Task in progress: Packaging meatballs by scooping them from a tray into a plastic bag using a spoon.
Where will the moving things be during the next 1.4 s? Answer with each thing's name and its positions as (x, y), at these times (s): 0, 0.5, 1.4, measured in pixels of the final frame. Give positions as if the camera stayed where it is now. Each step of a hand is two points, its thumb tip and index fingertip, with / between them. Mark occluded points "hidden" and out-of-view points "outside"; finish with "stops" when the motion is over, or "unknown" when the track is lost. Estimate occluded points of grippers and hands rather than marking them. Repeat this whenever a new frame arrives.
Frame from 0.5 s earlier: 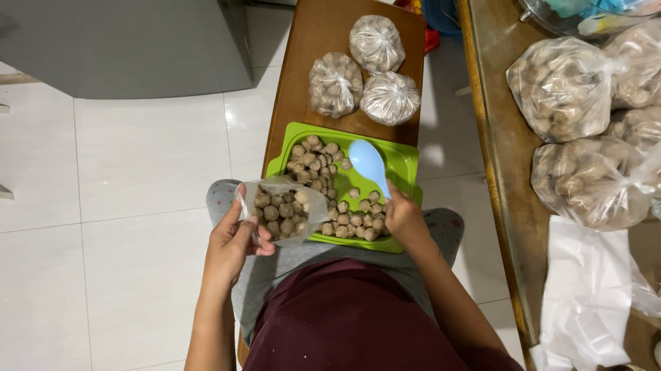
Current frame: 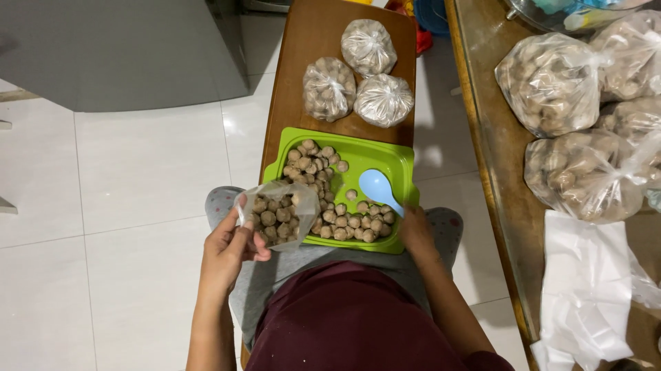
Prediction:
left hand: (247, 224)/(246, 201) (261, 234)/(265, 229) (253, 245)/(247, 247)
right hand: (401, 220)/(404, 206) (296, 232)/(314, 204) (307, 263)/(322, 254)

